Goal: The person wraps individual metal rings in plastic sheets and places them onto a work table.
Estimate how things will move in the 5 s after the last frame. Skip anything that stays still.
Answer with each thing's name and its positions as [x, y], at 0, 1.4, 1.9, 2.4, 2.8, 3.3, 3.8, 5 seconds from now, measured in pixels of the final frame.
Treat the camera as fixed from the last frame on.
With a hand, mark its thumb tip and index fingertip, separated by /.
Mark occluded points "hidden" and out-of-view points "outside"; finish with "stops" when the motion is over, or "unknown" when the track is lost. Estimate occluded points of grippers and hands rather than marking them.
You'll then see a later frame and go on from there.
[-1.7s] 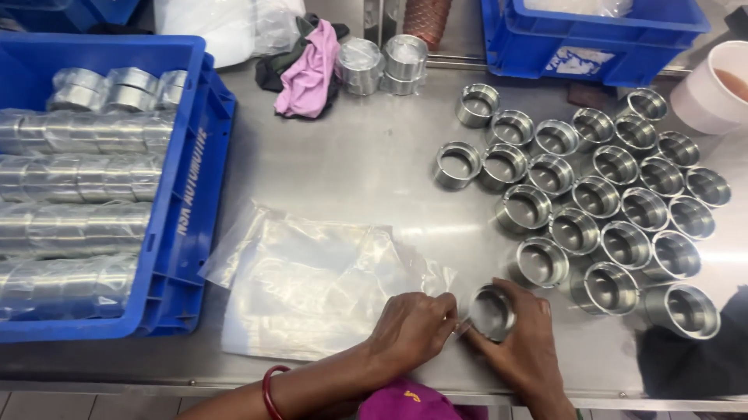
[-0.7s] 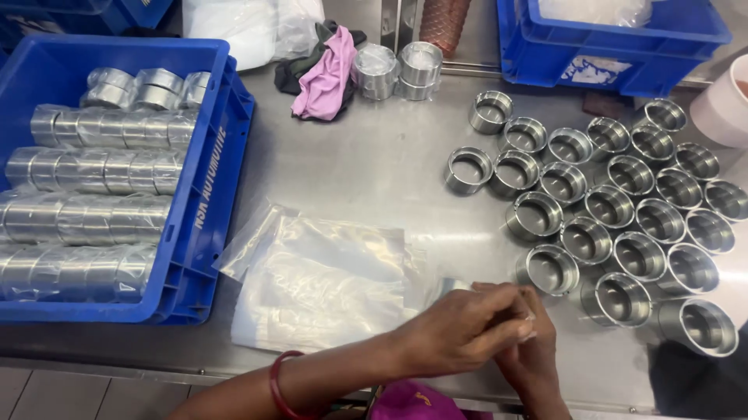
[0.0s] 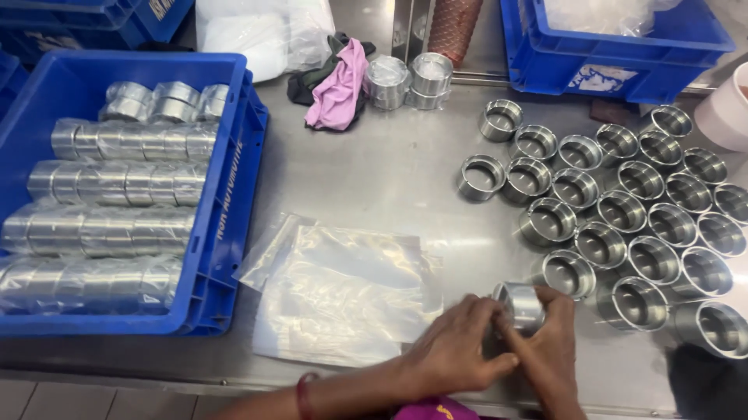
metal ring: [518, 307] [381, 184] stops
metal ring: [482, 177] [470, 336] [415, 289] [482, 314] [492, 309] [427, 205] [424, 200] [424, 200]
metal ring: [566, 276] [566, 276] [566, 276] [566, 276] [566, 276] [566, 276] [551, 279] [421, 303]
clear plastic bag: hidden [426, 294] [435, 290] [486, 326] [487, 308] hidden hidden hidden
left hand: [505, 364]/[490, 313] [440, 324]/[438, 334] [503, 311]/[493, 313] [462, 329]/[458, 303] [466, 333]/[458, 290] [342, 254]/[343, 257] [458, 335]/[457, 325] [501, 308]/[493, 318]
right hand: [495, 319]/[537, 287] [469, 340]/[480, 295] [460, 324]/[476, 298] [480, 337]/[482, 333] [477, 314]/[510, 285] [449, 187]/[456, 183] [529, 299]/[576, 251] [478, 357]/[502, 307]

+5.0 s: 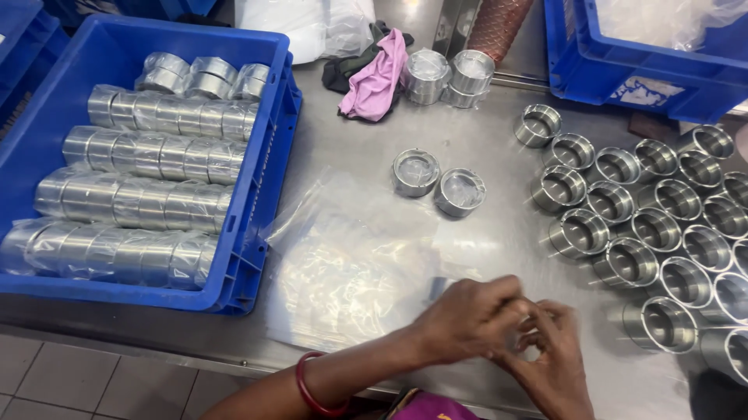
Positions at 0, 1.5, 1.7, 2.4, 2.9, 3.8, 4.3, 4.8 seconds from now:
metal ring: [446, 292] [479, 229] [479, 225] [479, 225] [479, 225] [479, 225] [479, 225] [490, 131]
metal ring: [580, 233] [580, 233] [576, 216] [487, 322] [504, 313] [529, 300] [493, 209] [494, 119]
left hand: [525, 303]/[515, 312] [458, 322]/[465, 313] [448, 316]/[446, 317] [462, 301]/[453, 304] [535, 307]/[523, 301] [477, 281]/[465, 248] [430, 277]/[415, 252] [425, 270]/[425, 265]
right hand: [490, 350]/[518, 303] [485, 205]/[484, 202] [527, 189]/[561, 161] [475, 322]/[493, 280] [492, 316]/[510, 293] [538, 281]/[543, 281] [476, 237]/[526, 177] [480, 152]/[520, 102]

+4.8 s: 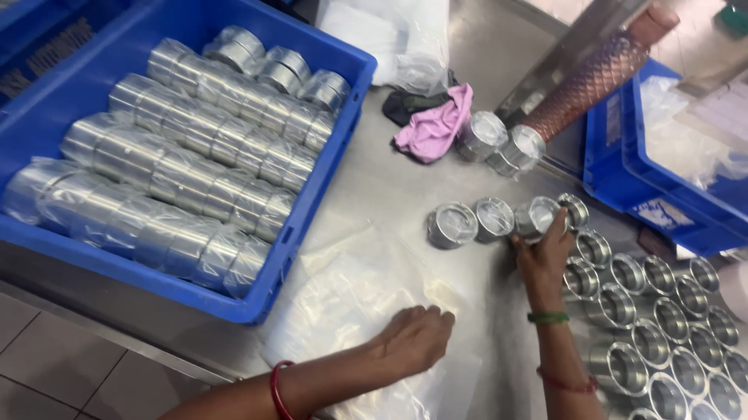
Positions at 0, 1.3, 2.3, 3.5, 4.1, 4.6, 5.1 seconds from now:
metal ring: [451, 225] [442, 226] [481, 183] stops
metal ring: [491, 219] [452, 216] [491, 172] stops
metal ring: [531, 223] [517, 194] stops
metal ring: [541, 215] [529, 183] stops
metal ring: [572, 212] [572, 212] [560, 215] hidden [499, 358] [514, 345] [517, 320]
clear plastic bag: hidden hidden hidden [459, 320] [526, 370] [515, 346] hidden
left hand: [437, 339]/[438, 334] [442, 330]/[439, 330] [438, 336]/[427, 331] [519, 368]/[498, 357] [542, 411]/[547, 356] [532, 376]/[497, 325] outside
right hand: [513, 237]/[567, 207] [436, 245]/[444, 191] [543, 207]/[571, 192] [511, 331]/[498, 330] [497, 380]/[498, 357] [501, 393]/[516, 367] [521, 295]/[523, 290]

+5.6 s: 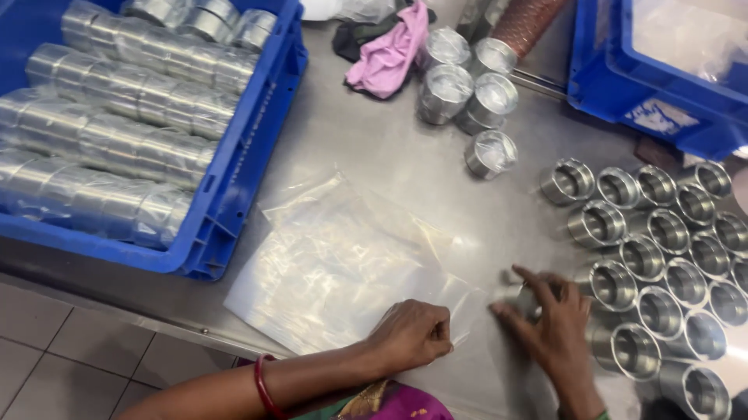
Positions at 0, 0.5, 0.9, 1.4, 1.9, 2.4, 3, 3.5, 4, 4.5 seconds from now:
metal ring: [491, 154] [491, 154] [491, 154] [491, 154] [491, 154] [500, 132] [521, 97] stops
metal ring: [532, 299] [484, 335] [450, 333] [503, 337] [536, 191] [511, 122] [528, 85] stops
metal ring: [569, 182] [569, 182] [569, 182] [569, 182] [569, 182] [569, 182] [569, 182] [516, 289] [476, 300] [474, 306]
clear plastic bag: [438, 297] [459, 316] [448, 329] [503, 349] hidden hidden hidden hidden hidden hidden
clear plastic bag: hidden hidden hidden hidden hidden hidden [435, 258] [426, 262] [441, 307] [499, 318]
left hand: [444, 347]/[438, 342] [460, 314]/[444, 320] [552, 367]/[530, 360] [487, 355]/[487, 315] [426, 293]/[427, 269] [419, 259]/[435, 241] [434, 292]/[426, 288] [454, 291]/[447, 288] [460, 288]/[447, 291] [491, 339]/[492, 289]
right hand: [490, 315]/[518, 273] [487, 310]/[495, 296] [493, 345]/[508, 331] [493, 369]/[504, 345] [547, 171]/[543, 186] [476, 148]/[550, 110] [526, 135]/[564, 92] [494, 292]/[522, 252] [498, 276]/[506, 284] [482, 324]/[493, 287]

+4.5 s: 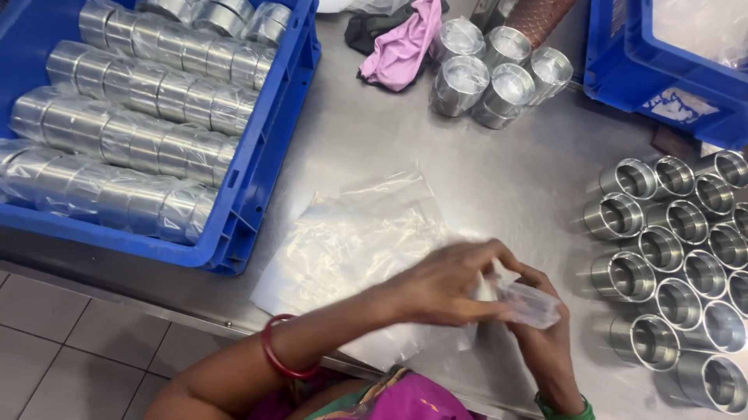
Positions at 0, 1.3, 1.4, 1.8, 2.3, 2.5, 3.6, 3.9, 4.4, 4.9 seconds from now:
metal ring: [491, 286] [489, 147] stops
metal ring: [615, 216] [615, 216] [615, 216] [552, 242] [515, 321] [545, 309] [498, 321] [448, 286] [499, 313] [524, 333]
clear plastic bag: hidden hidden hidden [438, 284] [452, 287] [468, 293] [470, 310] [452, 287] [504, 343] [519, 333]
left hand: [508, 318]/[508, 270] [404, 275]/[401, 272] [423, 301]/[416, 276] [419, 323]/[423, 314] [444, 317]/[439, 316] [453, 323]/[468, 301] [470, 304]/[455, 300] [551, 351]/[539, 332] [477, 334]/[475, 303] [496, 379]/[488, 331]
right hand: [496, 305]/[507, 270] [518, 153]/[538, 138] [564, 168]/[592, 156] [525, 232]/[553, 204] [517, 330]/[514, 281] [527, 318]/[546, 282] [505, 309]/[510, 299] [483, 327]/[508, 306] [492, 338]/[500, 336] [524, 320]/[529, 315]

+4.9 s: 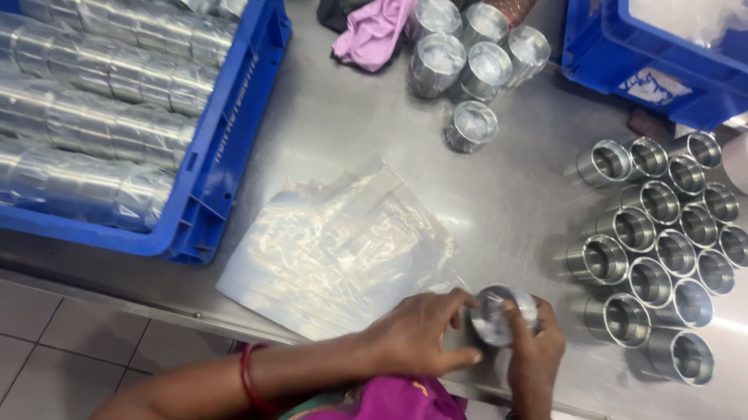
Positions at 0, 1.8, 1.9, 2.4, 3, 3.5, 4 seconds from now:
metal ring: [471, 126] [507, 107] [531, 100] [551, 89] stops
metal ring: [503, 315] [523, 91] [548, 85] [566, 71] stops
metal ring: [605, 162] [605, 162] [605, 162] [608, 152] [500, 286] [454, 278] [450, 300]
clear plastic bag: hidden [417, 290] [423, 287] [411, 261] [422, 247] [414, 253] [477, 313]
left hand: [479, 362]/[471, 315] [402, 310]/[389, 312] [413, 310]/[399, 312] [415, 288]/[402, 289] [443, 273]/[436, 277] [454, 265]/[440, 265] [440, 328]/[471, 286]
right hand: [508, 302]/[514, 297] [475, 148]/[540, 100] [494, 137]/[559, 91] [573, 131]/[608, 119] [482, 294]/[505, 256] [460, 267]/[477, 259] [472, 323]/[474, 308]

